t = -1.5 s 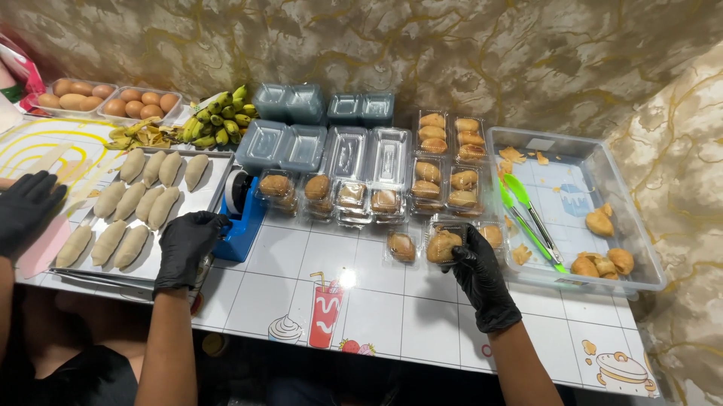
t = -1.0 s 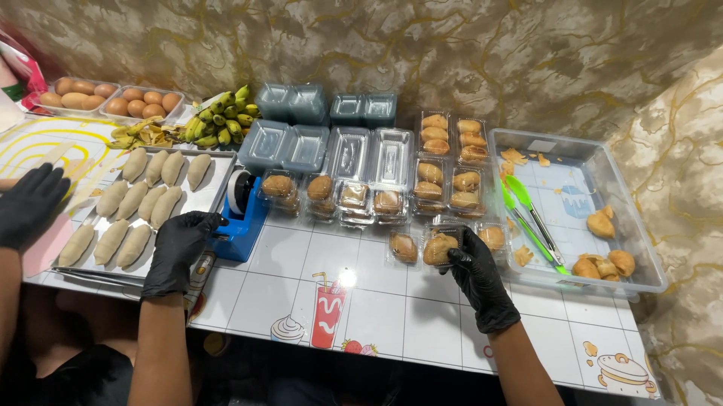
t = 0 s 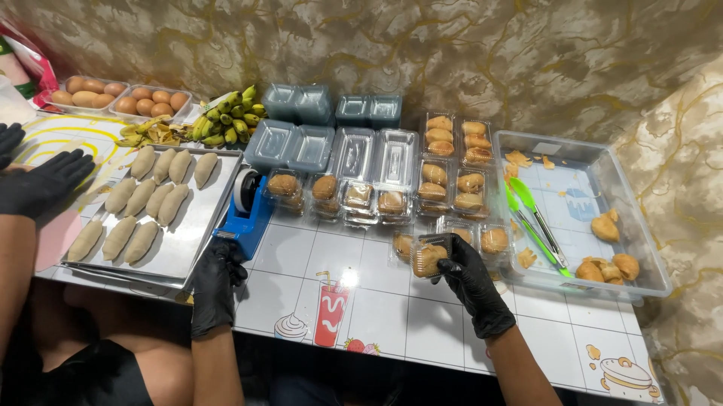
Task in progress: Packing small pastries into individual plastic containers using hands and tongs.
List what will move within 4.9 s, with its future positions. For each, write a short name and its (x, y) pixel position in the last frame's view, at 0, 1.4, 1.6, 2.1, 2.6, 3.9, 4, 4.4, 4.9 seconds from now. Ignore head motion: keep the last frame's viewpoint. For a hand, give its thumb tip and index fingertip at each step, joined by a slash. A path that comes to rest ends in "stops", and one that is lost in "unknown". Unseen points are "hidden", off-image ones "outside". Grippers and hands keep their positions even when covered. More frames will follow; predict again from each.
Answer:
clear container with pastry: (429, 257) (432, 256) (435, 288) (439, 292) (427, 241) (416, 219) (416, 219) (419, 221) (422, 226)
strip of clear tape: hidden (421, 195) (452, 221) (451, 234) (463, 236) (428, 241) stops
left hand: (231, 245)/(237, 245) (429, 251)/(424, 220) (432, 280)/(441, 228) (437, 285)/(448, 234) (422, 240)/(412, 202) (423, 224)/(405, 200) (425, 224)/(407, 200) (426, 227)/(407, 200) (423, 236)/(407, 208)
right hand: (437, 257)/(432, 242) (468, 235)/(460, 227) (466, 234)/(464, 228) (456, 237)/(453, 241) (444, 247)/(464, 217) (440, 239)/(433, 240) (438, 239)/(433, 240) (433, 239)/(432, 243) (431, 238)/(435, 245)

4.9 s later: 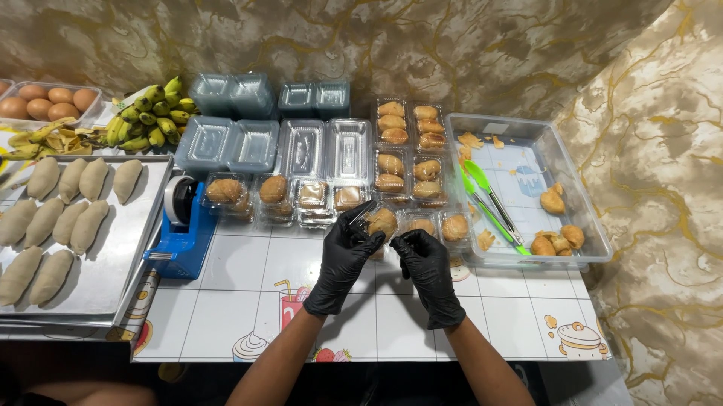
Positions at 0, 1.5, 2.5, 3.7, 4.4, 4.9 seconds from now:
clear container with pastry: (381, 223) (391, 235) (390, 235) (378, 224) (382, 228) (389, 234)
left hand: (383, 234)/(363, 206) (388, 239)/(376, 218) (387, 238)/(377, 220) (378, 228)/(364, 212) (389, 240)/(369, 222) (393, 244)/(375, 224)
right hand: (391, 236)/(396, 242) (400, 236)/(405, 226) (393, 244)/(407, 215) (415, 236)/(426, 226) (411, 232)/(416, 223) (410, 229)/(413, 227)

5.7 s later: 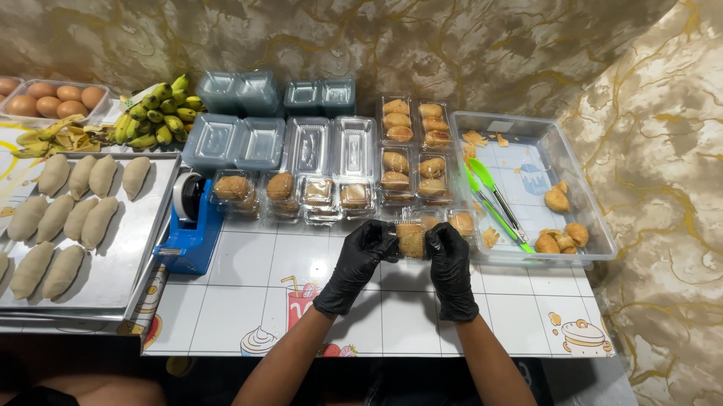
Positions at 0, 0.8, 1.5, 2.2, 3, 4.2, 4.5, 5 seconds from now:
clear container with pastry: (410, 239) (410, 241) (383, 219) (372, 236) stops
left hand: (401, 238)/(396, 230) (401, 243)/(399, 239) (373, 222)/(373, 225) (373, 232)/(355, 236) (392, 262)/(401, 234) (383, 255)/(391, 237) stops
right hand: (428, 227)/(430, 243) (432, 226)/(430, 243) (454, 224)/(441, 234) (440, 227)/(437, 237) stops

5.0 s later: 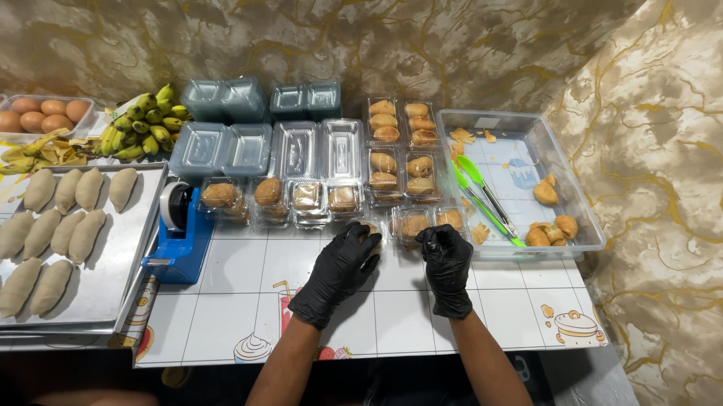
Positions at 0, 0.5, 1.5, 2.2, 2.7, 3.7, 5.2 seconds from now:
left hand: (376, 254)/(380, 236) (381, 252)/(379, 237) (320, 227)/(324, 221) (345, 240)/(348, 230) (345, 244)/(347, 238) (244, 118)/(244, 102) (240, 100)/(232, 105)
right hand: (425, 225)/(421, 241) (425, 226)/(421, 241) (415, 235)/(419, 243) (410, 249)/(412, 253) (404, 258)/(406, 263) (397, 261)/(400, 270) (397, 259)/(402, 267)

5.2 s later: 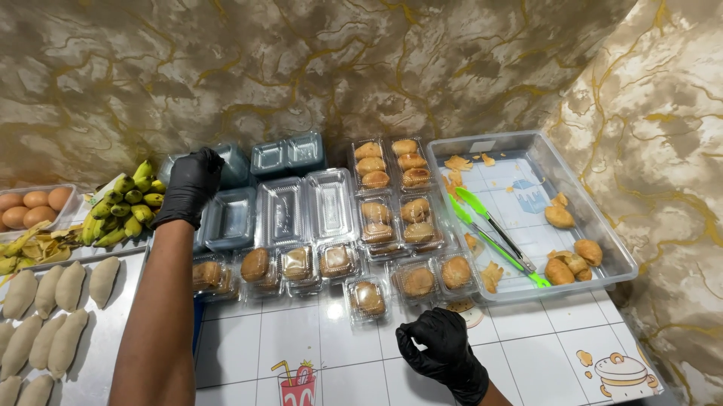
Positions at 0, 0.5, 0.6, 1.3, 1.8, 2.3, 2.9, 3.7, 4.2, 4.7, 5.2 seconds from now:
empty clear clamshell container: (203, 161) (205, 161) (206, 160) (205, 155) (223, 131) (416, 270) (402, 268) (390, 292) (397, 321) (339, 293) (343, 299)
left hand: (221, 161)/(213, 167) (216, 170)/(225, 157) (219, 170)/(225, 158) (207, 164)/(214, 160) (221, 186)/(243, 164) (378, 304)/(394, 297) (374, 317)/(379, 294) (384, 301)/(381, 285) (392, 311)/(406, 293) (298, 285)/(328, 262) (312, 286)/(344, 280)
right hand: (402, 327)/(409, 336) (401, 327)/(410, 337) (400, 329)/(408, 337) (403, 328)/(411, 338) (409, 334)/(421, 351) (439, 325)/(436, 287) (425, 297)/(423, 276) (419, 302)/(418, 282) (418, 303)/(417, 284) (422, 311)/(427, 290) (486, 256)/(492, 245)

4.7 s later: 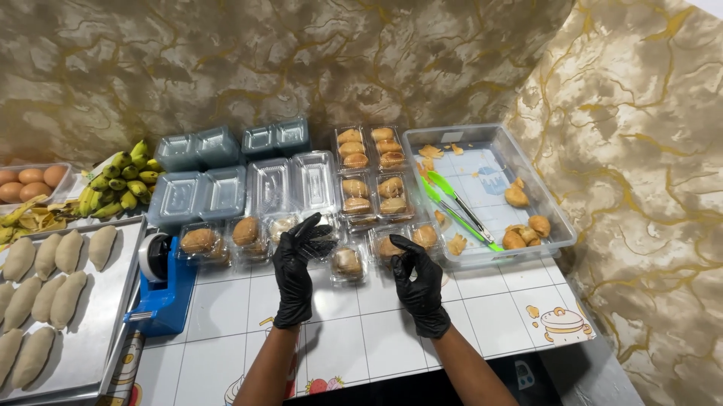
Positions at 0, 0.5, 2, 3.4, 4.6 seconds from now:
empty clear clamshell container: (320, 239) (323, 239) (328, 244) (336, 250) (347, 243)
green and steel tongs: (459, 210) (459, 210) (586, 205) (542, 206) (495, 249)
golden pastry: (516, 196) (516, 196) (516, 196) (506, 181) (435, 191)
left hand: (285, 232)/(311, 216) (297, 229)/(324, 227) (322, 232)/(338, 240) (328, 240)/(340, 247) (327, 233)/(348, 240)
right hand: (390, 255)/(394, 236) (444, 212)/(449, 203) (559, 209)/(562, 213) (529, 206)/(530, 215) (487, 247)/(479, 244)

